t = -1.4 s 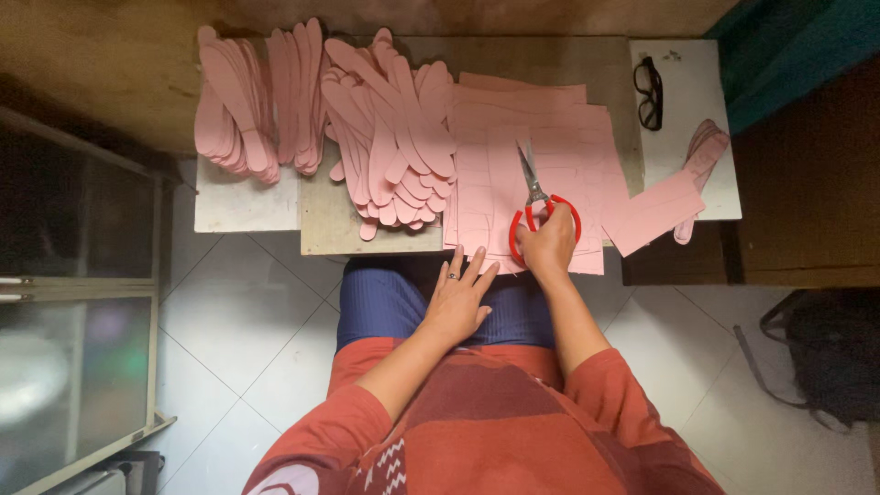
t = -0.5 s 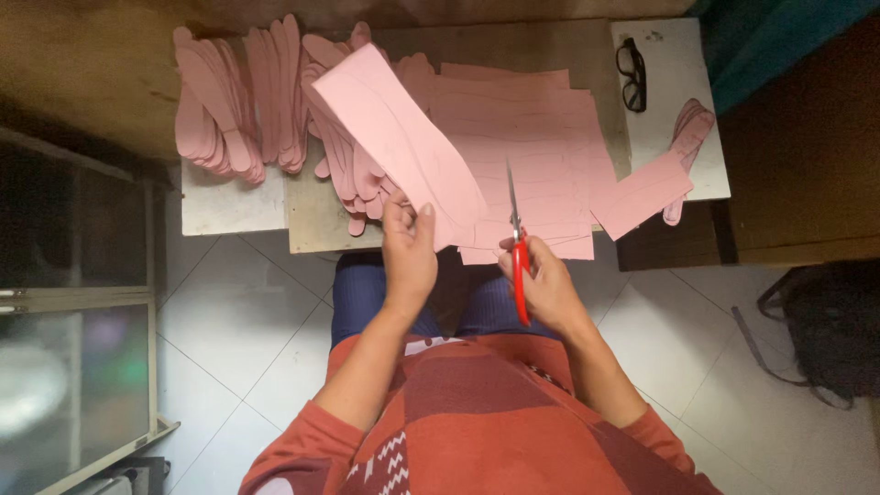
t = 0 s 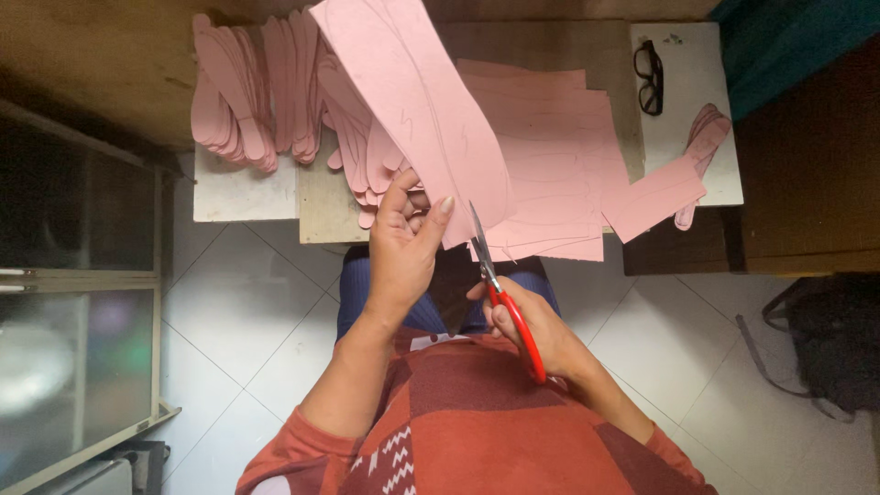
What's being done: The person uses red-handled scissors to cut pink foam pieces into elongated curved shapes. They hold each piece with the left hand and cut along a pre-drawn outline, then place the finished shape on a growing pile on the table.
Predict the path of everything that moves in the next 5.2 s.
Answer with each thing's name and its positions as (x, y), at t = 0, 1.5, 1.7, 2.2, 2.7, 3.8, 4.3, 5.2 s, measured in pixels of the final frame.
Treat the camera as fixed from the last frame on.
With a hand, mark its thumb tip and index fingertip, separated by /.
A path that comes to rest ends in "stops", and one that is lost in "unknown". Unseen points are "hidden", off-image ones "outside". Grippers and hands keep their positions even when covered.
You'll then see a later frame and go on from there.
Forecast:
red-handled scissors: (495, 286) (506, 296) (509, 296) (523, 295) (523, 297) (517, 296) (526, 297) (527, 302)
pink foam piece with drawn outline: (419, 117) (448, 127) (452, 127) (472, 135) (472, 134) (452, 136) (480, 149) (468, 153)
left hand: (447, 203)/(433, 169) (466, 216)/(451, 174) (462, 211)/(453, 175) (484, 229)/(475, 190) (484, 229)/(478, 190) (467, 215)/(454, 179) (484, 229)/(475, 191) (467, 205)/(451, 164)
right hand: (491, 311)/(474, 298) (498, 315)/(509, 333) (501, 316)/(513, 334) (515, 309)/(511, 322) (510, 308)/(517, 327) (524, 313)/(501, 323) (525, 308)/(512, 329) (526, 316)/(511, 333)

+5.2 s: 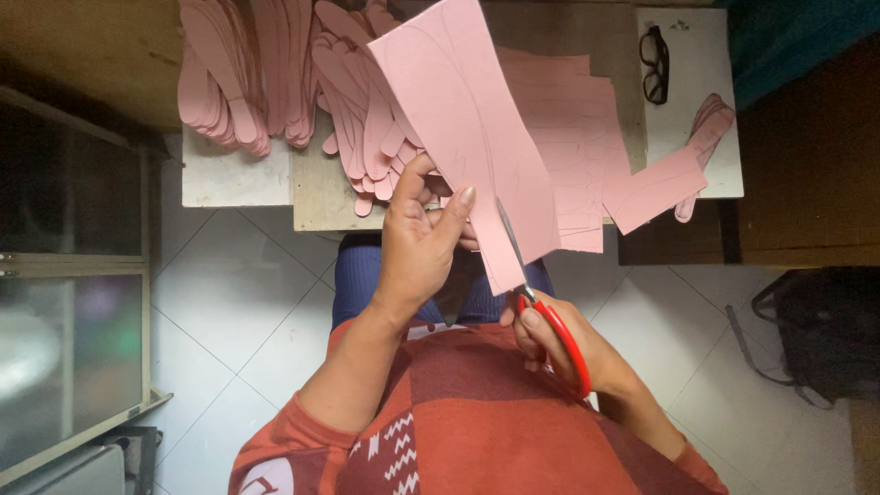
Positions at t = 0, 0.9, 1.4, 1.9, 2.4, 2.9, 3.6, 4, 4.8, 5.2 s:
red-handled scissors: (527, 294) (526, 283) (523, 283) (525, 285) (527, 286) (535, 279) (534, 279) (538, 280) stops
pink foam piece with drawn outline: (470, 140) (478, 160) (478, 162) (477, 160) (474, 160) (500, 193) (496, 193) (502, 209) (506, 221) (500, 225)
left hand: (469, 194)/(452, 152) (477, 219)/(467, 185) (477, 218)/(466, 182) (477, 215)/(466, 181) (475, 199)/(466, 167) (490, 211)/(488, 189) (488, 210)/(485, 189) (485, 185)/(480, 162) (499, 195)/(495, 169) (494, 177)/(491, 159)
right hand: (526, 308)/(510, 325) (509, 308)/(475, 265) (505, 300)/(475, 262) (506, 299)/(476, 260) (514, 305)/(496, 295) (518, 328)/(499, 251) (515, 314)/(508, 282) (523, 292)/(514, 282) (533, 281)/(523, 283) (529, 287)/(525, 297)

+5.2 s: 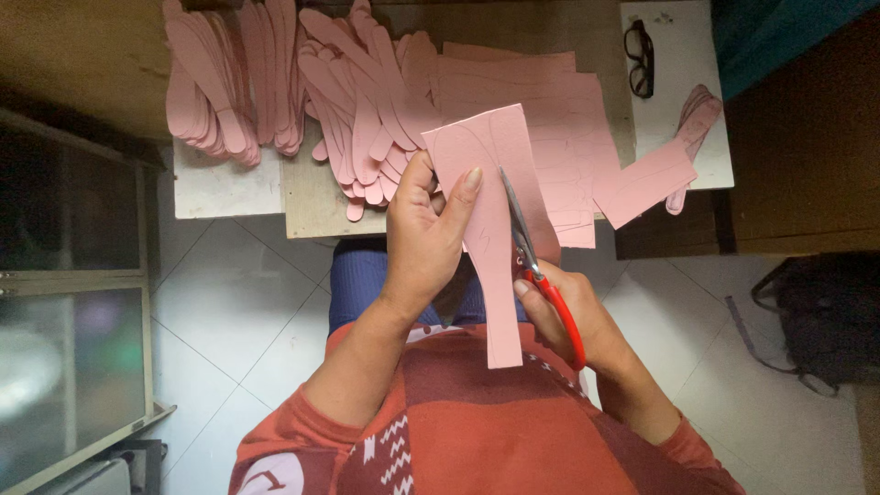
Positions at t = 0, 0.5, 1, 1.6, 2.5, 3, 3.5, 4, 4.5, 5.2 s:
red-handled scissors: (533, 272) (541, 259) (541, 261) (549, 239) (551, 207) (553, 146) (529, 238) (523, 255) (527, 270) (536, 252)
pink foam piece with drawn outline: (488, 224) (505, 245) (499, 246) (504, 249) (497, 232) (486, 179) (462, 268) (451, 292) (438, 294) (425, 242)
left hand: (479, 177)/(476, 159) (509, 193)/(506, 176) (506, 192)/(501, 173) (524, 193)/(507, 187) (528, 175)/(527, 157) (512, 113)/(516, 95) (500, 209)/(508, 190) (492, 225)/(494, 214) (487, 242)/(475, 233) (484, 236)/(478, 179)
right hand: (522, 285)/(518, 295) (530, 283)/(513, 279) (533, 275)/(528, 292) (535, 258)/(526, 263) (535, 227)/(526, 236) (546, 149)/(523, 174) (526, 270)/(498, 234) (511, 276)/(505, 278) (522, 300)/(514, 299) (541, 264)/(506, 284)

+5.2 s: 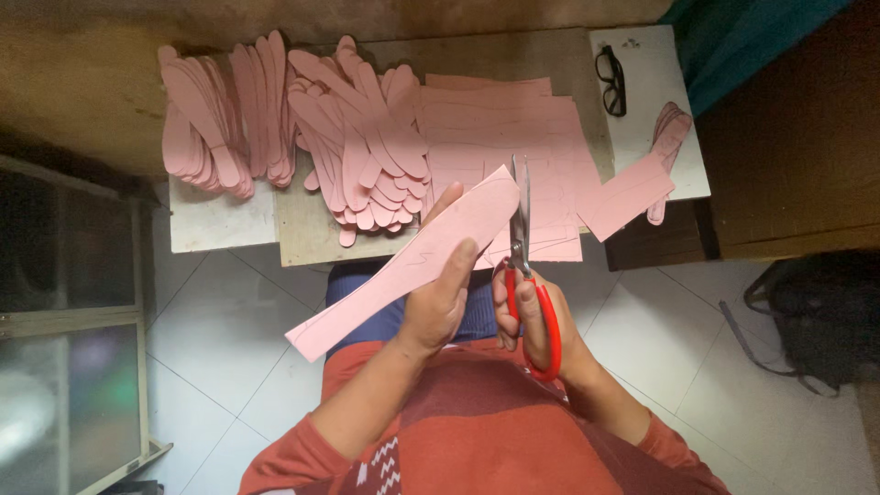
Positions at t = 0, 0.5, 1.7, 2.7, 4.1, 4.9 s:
red-handled scissors: (523, 268) (531, 266) (518, 283) (524, 308) (521, 286) (518, 299)
pink foam piece with drawn outline: (415, 264) (420, 276) (382, 254) (367, 209) (437, 167) (461, 197)
left hand: (471, 255)/(463, 201) (474, 257)/(500, 252) (484, 249)/(490, 246) (465, 264)/(470, 255) (458, 229)/(465, 222) (475, 256)/(468, 218)
right hand: (528, 279)/(497, 301) (536, 294)/(493, 272) (527, 309)/(481, 290) (518, 328)/(533, 338) (516, 297)/(514, 320) (508, 310)/(501, 315)

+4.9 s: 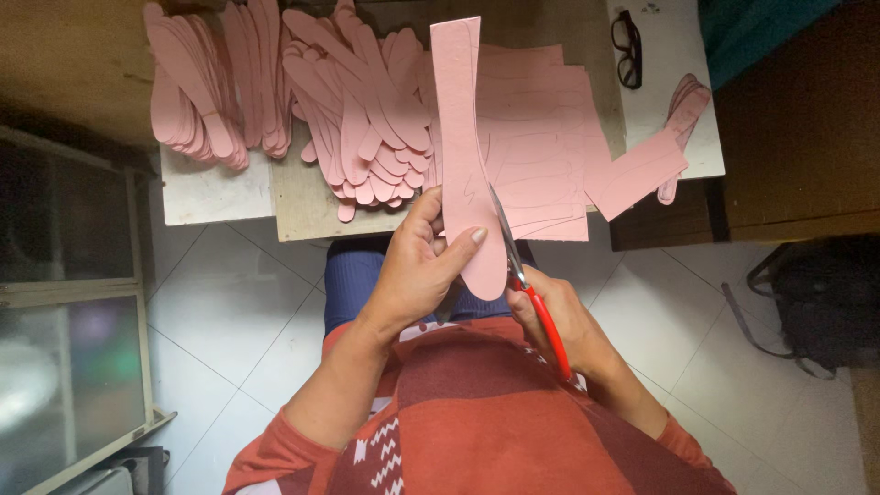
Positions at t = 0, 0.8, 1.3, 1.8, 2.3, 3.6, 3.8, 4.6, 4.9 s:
red-handled scissors: (521, 279) (521, 285) (521, 286) (518, 288) (523, 287) (509, 232) (506, 230) (507, 222) (510, 244)
pink foam piece with drawn outline: (465, 172) (471, 214) (473, 218) (470, 224) (488, 254) (503, 279) (504, 277) (516, 306) (513, 304)
left hand: (478, 234)/(472, 194) (483, 231)/(463, 181) (486, 235)/(467, 186) (460, 207)/(446, 168) (480, 234)/(462, 184) (485, 220)/(478, 201) (484, 219)/(478, 199) stops
right hand: (511, 290)/(504, 295) (506, 299)/(495, 277) (507, 295)/(495, 291) (509, 301)/(498, 297) (490, 305)/(483, 277) (493, 294)/(491, 282) (497, 294)/(493, 281) (491, 284)/(481, 249) (491, 289)/(486, 264)

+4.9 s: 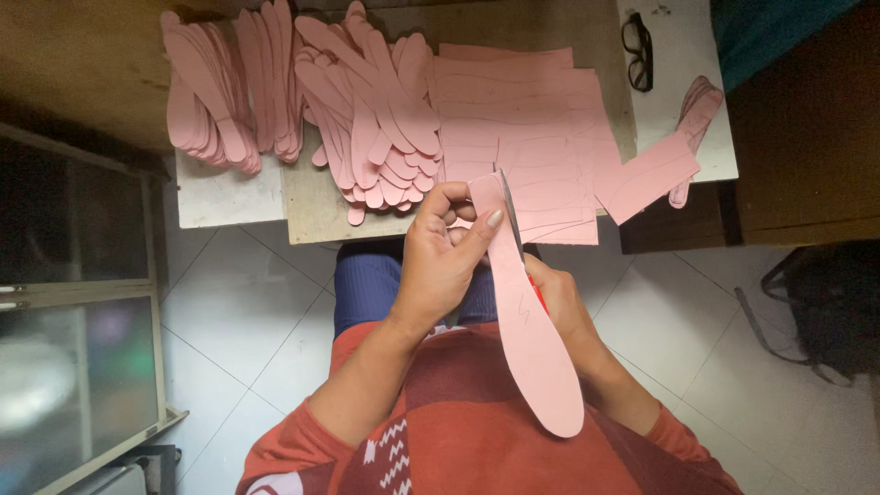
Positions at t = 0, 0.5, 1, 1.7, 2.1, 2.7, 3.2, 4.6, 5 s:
red-handled scissors: (520, 247) (524, 256) (536, 246) (533, 239) (533, 244) (529, 262) (536, 249) (520, 269) (522, 269)
pink foam piece with drawn outline: (523, 308) (510, 311) (519, 318) (482, 322) (453, 318) (406, 302) (404, 309) (366, 232) (364, 232)
left hand: (494, 216)/(485, 197) (499, 202)/(494, 196) (518, 200)/(513, 198) (519, 211)/(517, 202) (514, 213)/(514, 207) (493, 229)/(499, 221) (491, 245)/(494, 234) (481, 223)/(487, 204) (482, 224)/(488, 207)
right hand: (500, 293)/(496, 267) (510, 264)/(506, 259) (519, 254)/(502, 228) (525, 255)/(501, 223) (534, 256)/(507, 263) (525, 274)/(533, 296) (530, 264)/(527, 286) (511, 290)/(500, 285) (510, 292)/(507, 289)

